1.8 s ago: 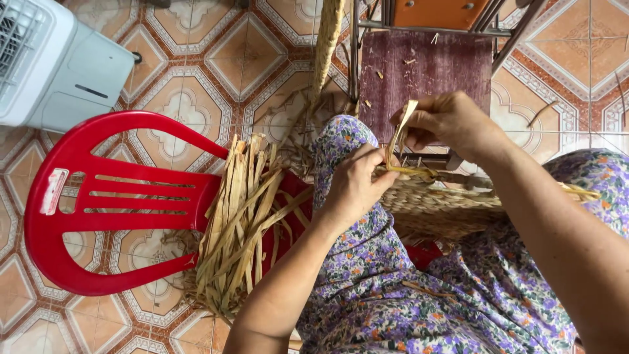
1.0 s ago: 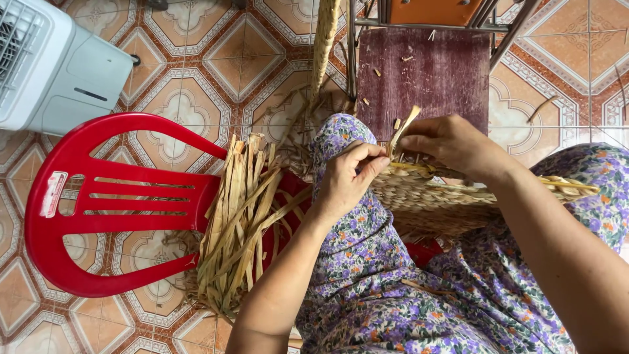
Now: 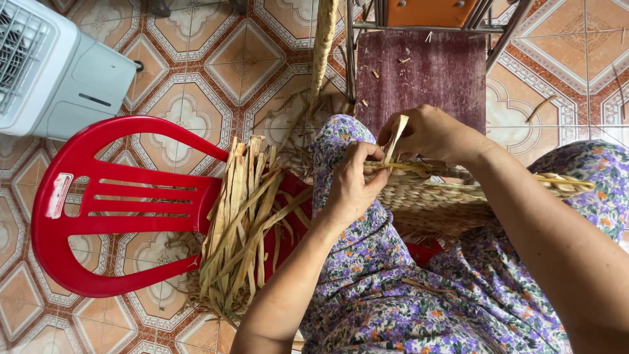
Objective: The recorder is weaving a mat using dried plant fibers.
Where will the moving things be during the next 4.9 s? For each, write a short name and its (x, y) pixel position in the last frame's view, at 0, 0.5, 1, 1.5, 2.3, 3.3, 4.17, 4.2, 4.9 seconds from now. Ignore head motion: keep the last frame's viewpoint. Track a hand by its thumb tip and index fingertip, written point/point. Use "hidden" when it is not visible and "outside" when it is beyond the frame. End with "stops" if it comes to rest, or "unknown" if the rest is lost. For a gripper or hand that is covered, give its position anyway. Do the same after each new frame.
woven fiber mat: (458, 200) (459, 202) (472, 198) (470, 198) (479, 199) (459, 204) (459, 205) (458, 207) (467, 195)
dried fiber strip: (395, 139) (401, 143) (411, 144) (381, 222) (443, 251) (415, 134) (409, 159) (406, 160) (403, 181)
left hand: (388, 169)/(379, 158) (384, 169)/(383, 164) (388, 160)/(388, 165) (396, 163)/(392, 163) (382, 175)/(399, 167) (406, 179)/(399, 171) (395, 173)/(395, 166) (395, 171)/(395, 166) (388, 161)/(391, 168)
right hand: (390, 150)/(384, 136) (407, 151)/(395, 128) (392, 182)/(394, 172) (406, 215)/(389, 194) (430, 209)/(427, 201) (423, 114)/(414, 116) (425, 156)/(421, 142) (431, 154)/(428, 139) (400, 224)/(404, 217)

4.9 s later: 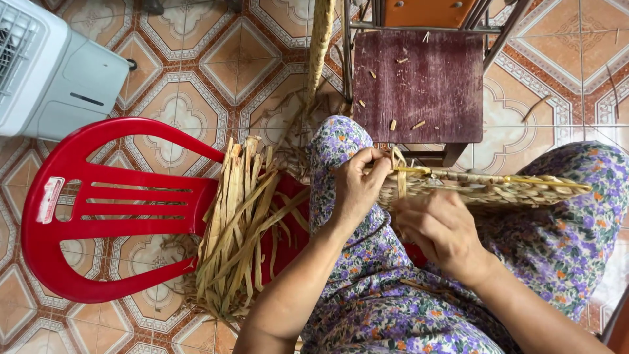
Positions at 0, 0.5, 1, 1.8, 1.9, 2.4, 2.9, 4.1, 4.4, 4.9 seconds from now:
woven fiber mat: (466, 193) (463, 197) (455, 202) (456, 202) (457, 203) (460, 204) (490, 195) (456, 203) stops
dried fiber strip: (401, 180) (417, 205) (406, 102) (409, 138) (407, 141) (406, 155) (404, 152) (409, 146) (416, 139) (407, 152)
left hand: (385, 160)/(389, 166) (390, 170)/(398, 165) (398, 163)/(394, 164) (402, 174)/(392, 167) (403, 174)/(389, 164) (400, 180)/(390, 160) (394, 160)/(395, 163) (403, 170)/(396, 164) (405, 175)/(396, 168) (405, 176)/(391, 160)
right hand: (399, 223)/(403, 216) (442, 255)/(455, 258) (430, 77)/(419, 58) (411, 131)/(401, 125) (406, 134)/(397, 129) (405, 152)/(398, 149) (409, 189)/(410, 167) (414, 123)/(409, 113) (425, 121)/(416, 116) (409, 152)/(398, 144)

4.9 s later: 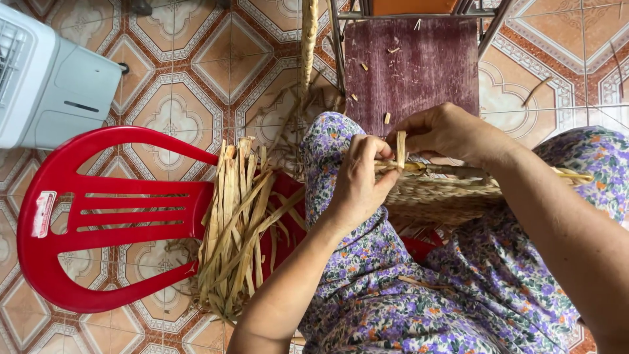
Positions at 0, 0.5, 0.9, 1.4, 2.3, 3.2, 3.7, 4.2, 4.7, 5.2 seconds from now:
woven fiber mat: (456, 197) (446, 192) (470, 183) (459, 191) (452, 196) (447, 194) (465, 185) (452, 198) stops
dried fiber strip: (401, 148) (404, 148) (405, 169) (427, 181) (409, 144) (412, 152) (416, 183) (423, 173) (415, 150) (410, 153)
left hand: (400, 173)/(384, 157) (397, 155)/(395, 154) (400, 153)/(392, 156) (408, 179)/(406, 165) (409, 174)/(397, 164) (400, 157)/(397, 158) (403, 156)/(396, 157) (400, 171)/(408, 167) (411, 164)/(401, 167) (406, 175)/(395, 161)
right hand: (403, 148)/(392, 140) (426, 158)/(422, 142) (406, 196)/(412, 190) (474, 197)/(484, 195) (422, 136)/(409, 125) (438, 169)/(435, 149) (419, 221)/(425, 214) (451, 165)/(458, 167) (421, 143)/(408, 129) (415, 142)/(406, 136)

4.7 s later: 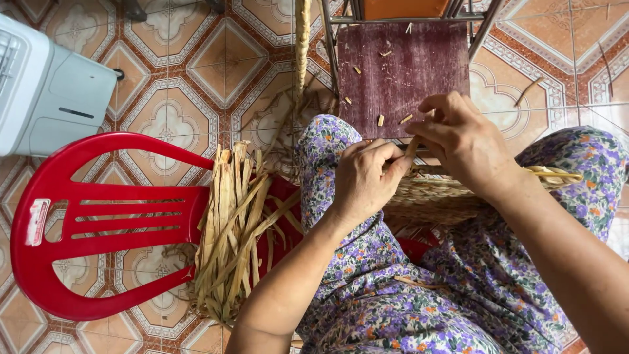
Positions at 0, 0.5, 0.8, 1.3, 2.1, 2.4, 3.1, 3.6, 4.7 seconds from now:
woven fiber mat: (448, 197) (451, 197) (453, 194) (452, 196) (473, 182) (450, 194) (451, 198) stops
dried fiber strip: (412, 148) (407, 151) (405, 154) (406, 161) (411, 169) (428, 175) (416, 158) (414, 154) (411, 162)
left hand: (408, 162)/(398, 165) (404, 174)/(392, 159) (405, 172)/(390, 157) (403, 177)/(390, 159) (409, 156)/(397, 158) (408, 168)/(409, 163) (406, 165)/(398, 159) (402, 172)/(391, 159) (410, 179)/(403, 174)
right hand: (418, 140)/(404, 127) (412, 140)/(403, 134) (410, 148)/(403, 142) (407, 155)/(404, 150) (411, 189)/(414, 182) (466, 183)/(471, 179) (424, 150)/(415, 138) (415, 148)/(405, 145) (410, 166)/(402, 163)

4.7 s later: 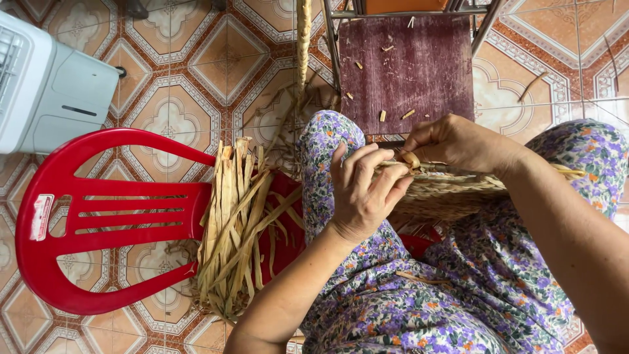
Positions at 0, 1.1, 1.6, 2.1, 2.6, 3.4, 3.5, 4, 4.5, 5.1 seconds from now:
woven fiber mat: (454, 193) (453, 181) (460, 173) (460, 177) (457, 177) (449, 183) (449, 182) (449, 183) (459, 179) (459, 179)
dried fiber strip: (410, 159) (409, 178) (411, 171) (425, 161) (421, 163) (418, 162) (416, 162) (414, 163) (415, 168) (411, 162)
left hand: (409, 175)/(402, 171) (406, 188)/(401, 190) (399, 171)/(397, 158) (403, 160)/(405, 153) (398, 163)/(392, 155) (402, 166)/(397, 159) (401, 167)/(396, 160) (403, 173)/(399, 161) (402, 167)/(399, 163) (401, 163)/(397, 160)
right hand: (409, 163)/(401, 160) (419, 177)/(407, 153) (421, 190)/(423, 179) (447, 166)/(452, 166) (443, 176)/(444, 170) (436, 172)/(437, 165) (429, 174)/(429, 162) (417, 167)/(429, 154) (421, 181)/(428, 174) (420, 188)/(409, 163)

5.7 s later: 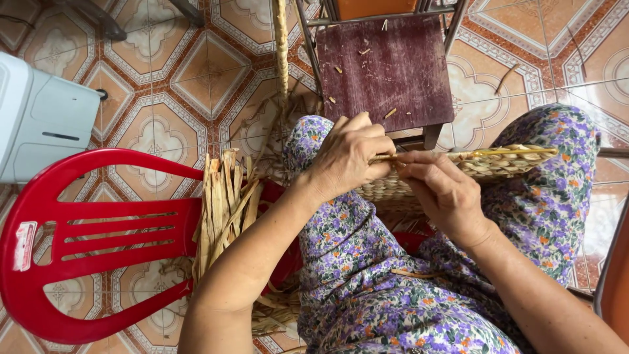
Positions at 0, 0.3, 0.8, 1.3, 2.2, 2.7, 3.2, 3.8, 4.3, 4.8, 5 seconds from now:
woven fiber mat: (447, 171) (444, 171) (444, 171) (434, 175) (432, 181) (432, 180) (435, 181) (436, 179) (440, 178) (440, 181) (408, 198)
left hand: (386, 165)/(384, 158) (386, 168)/(383, 158) (385, 170)/(382, 159) (378, 165)/(389, 163) (388, 160)/(398, 161) (389, 161)/(397, 162) (393, 160)/(399, 161) (392, 164)/(396, 166) (364, 159)/(366, 161) (365, 178)/(365, 165) (357, 176)/(358, 160)
right hand: (407, 177)/(407, 170) (408, 169)/(415, 160) (397, 175)/(396, 166) (399, 177)/(407, 172) (393, 173)/(402, 173) (394, 174)/(397, 169) (393, 169)/(404, 161) (398, 172)/(409, 162) (404, 172)/(402, 151) (385, 172)/(389, 155) (383, 180)/(388, 155)

